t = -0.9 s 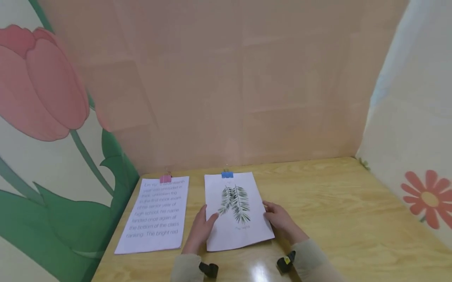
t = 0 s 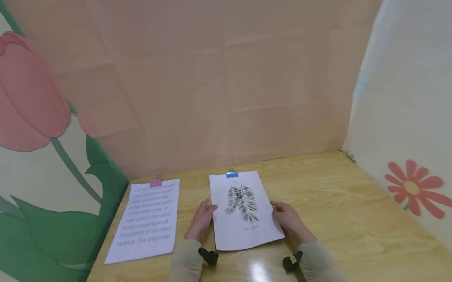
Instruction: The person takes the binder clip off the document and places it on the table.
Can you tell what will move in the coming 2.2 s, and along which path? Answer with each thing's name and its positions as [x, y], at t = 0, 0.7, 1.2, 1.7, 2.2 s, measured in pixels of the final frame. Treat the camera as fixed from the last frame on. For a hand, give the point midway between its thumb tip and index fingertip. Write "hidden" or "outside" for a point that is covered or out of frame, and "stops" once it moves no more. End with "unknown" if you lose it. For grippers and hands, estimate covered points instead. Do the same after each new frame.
paper stack with leaf illustration: [242, 208] [252, 211] [254, 214] [255, 214] [258, 215]
blue binder clip: [232, 174] [241, 175] stops
left hand: [220, 202] [227, 198] [231, 195] [234, 195] [234, 197]
right hand: [281, 208] [292, 212] [295, 214] [295, 215] [295, 207]

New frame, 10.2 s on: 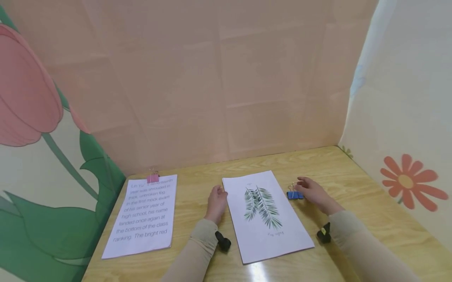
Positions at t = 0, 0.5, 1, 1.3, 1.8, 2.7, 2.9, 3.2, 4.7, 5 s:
paper stack with printed text: [143, 215] [143, 215] [143, 215] [143, 215] [143, 215] [143, 215] [143, 215] [143, 215] [150, 212] [152, 212]
left hand: [231, 189] [224, 188] [213, 189] [209, 190] [189, 192] [165, 201] [162, 203] [155, 203] [128, 213] [129, 213]
right hand: [305, 182] [289, 172] [262, 182] [248, 189] [230, 200] [211, 206] [209, 206] [205, 206] [190, 213] [192, 213]

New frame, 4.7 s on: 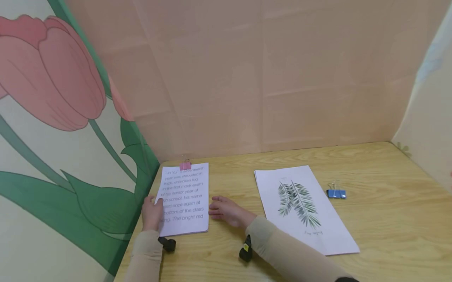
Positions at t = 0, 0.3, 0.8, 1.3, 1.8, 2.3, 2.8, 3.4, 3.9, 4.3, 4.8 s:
paper stack with printed text: [183, 199] [185, 199] [189, 200] [194, 198] [200, 199] [206, 202] [211, 203] [215, 205] [216, 207] stops
pink binder clip: [185, 165] [188, 165] [190, 166] [192, 167] [197, 168] [202, 170] [208, 169] [211, 170] stops
left hand: [163, 198] [163, 198] [169, 199] [172, 200] [178, 201] [185, 200] [193, 194] [196, 191] [200, 187] stops
right hand: [220, 204] [223, 203] [220, 204] [230, 201] [237, 201] [243, 203] [248, 206] [252, 208] [253, 209] [252, 210] [256, 207]

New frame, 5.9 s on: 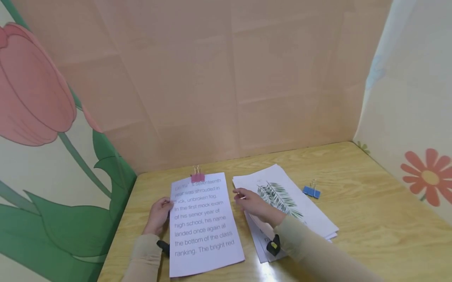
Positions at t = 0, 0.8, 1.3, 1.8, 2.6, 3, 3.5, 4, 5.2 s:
paper stack with printed text: [204, 222] [208, 225] [213, 228] [213, 229] [212, 231] [211, 232] [210, 232] [210, 232] [208, 227]
pink binder clip: [198, 177] [207, 177] [216, 179] [216, 181] [215, 184] [216, 185] [215, 185] [217, 176] [236, 183]
left hand: [181, 202] [189, 201] [195, 201] [195, 202] [194, 204] [194, 205] [194, 204] [193, 205] [185, 206]
right hand: [243, 197] [234, 177] [231, 170] [225, 174] [226, 174] [224, 178] [223, 178] [228, 169] [247, 173]

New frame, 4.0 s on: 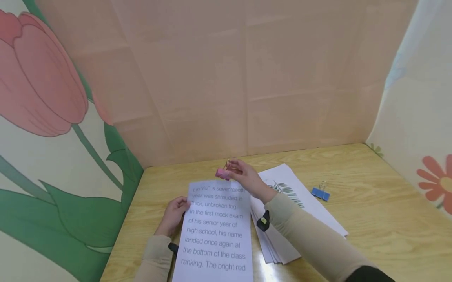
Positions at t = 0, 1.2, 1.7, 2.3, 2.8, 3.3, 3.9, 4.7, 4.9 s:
pink binder clip: [224, 174] [242, 181] [256, 183] [270, 186] [282, 188] [291, 189] [300, 192] [310, 196] [311, 197]
right hand: [236, 167] [254, 172] [268, 173] [281, 177] [295, 179] [305, 180] [314, 183] [326, 186] [324, 187]

